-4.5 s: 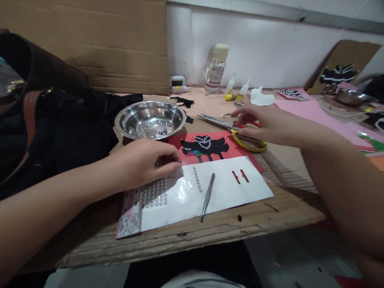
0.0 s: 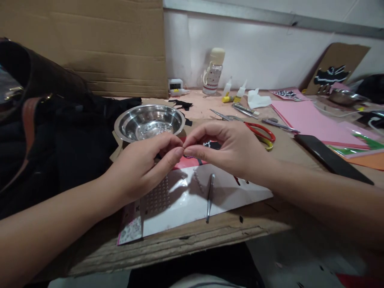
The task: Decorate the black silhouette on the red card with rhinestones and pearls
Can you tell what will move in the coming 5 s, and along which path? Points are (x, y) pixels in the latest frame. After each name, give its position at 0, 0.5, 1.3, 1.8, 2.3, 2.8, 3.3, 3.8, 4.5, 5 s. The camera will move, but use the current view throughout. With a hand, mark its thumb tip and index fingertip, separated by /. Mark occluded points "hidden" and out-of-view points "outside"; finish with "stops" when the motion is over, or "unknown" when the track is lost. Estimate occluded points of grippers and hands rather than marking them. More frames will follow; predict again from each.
left hand: (183, 150)/(183, 154) (185, 151)/(186, 150) (189, 157)/(185, 160) (188, 157)/(183, 161) (180, 153)/(183, 158) (179, 164)/(184, 165) (178, 161)/(185, 163) (176, 163)/(180, 164) (181, 179)/(178, 181) (180, 173)/(177, 175)
right hand: (181, 154)/(184, 151) (190, 151)/(190, 152) (196, 149)/(195, 153) (196, 149)/(193, 153) (200, 150)/(193, 153) (190, 170)/(186, 170) (184, 174)/(180, 173) (185, 179)/(182, 180) (187, 178)/(184, 180) (191, 191)/(192, 194)

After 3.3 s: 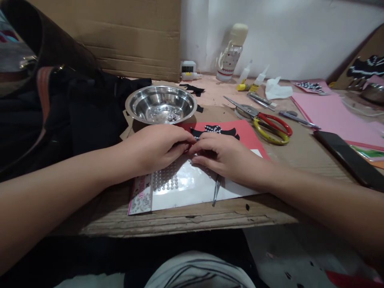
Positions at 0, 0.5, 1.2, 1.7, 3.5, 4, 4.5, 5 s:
scissors with red and yellow handles: (258, 118) (258, 118) (258, 118) (258, 118) (264, 130) (256, 142) (248, 154) (245, 155)
short strip of adhesive pearls: hidden (190, 165) (192, 164) (191, 158) stops
left hand: (188, 145)/(194, 149) (185, 147)/(189, 149) (190, 163)/(186, 166) (189, 158)/(186, 159) stops
right hand: (193, 159)/(188, 157) (194, 164)/(190, 165) (195, 163)/(192, 164) (200, 174)/(200, 178) (253, 146)/(251, 126) unknown

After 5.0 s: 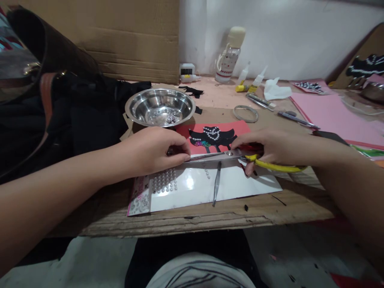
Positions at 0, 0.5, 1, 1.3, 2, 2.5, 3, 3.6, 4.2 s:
scissors with red and yellow handles: (244, 156) (252, 133) (259, 116) (259, 116) stops
short strip of adhesive pearls: (190, 158) (188, 143) (192, 143) (192, 137) (194, 138) (195, 139) stops
left hand: (187, 158)/(186, 159) (187, 145)/(184, 148) (193, 144)/(187, 150) (194, 138)/(187, 148) (195, 137)/(187, 149) (195, 139)/(190, 147) (196, 143)/(192, 147) (196, 144)/(193, 146) (192, 139)/(191, 147)

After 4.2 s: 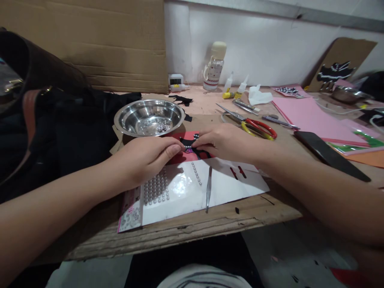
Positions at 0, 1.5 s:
left hand: (182, 148)/(182, 154) (178, 167)/(178, 167)
right hand: (199, 146)/(195, 152) (196, 194)/(194, 200)

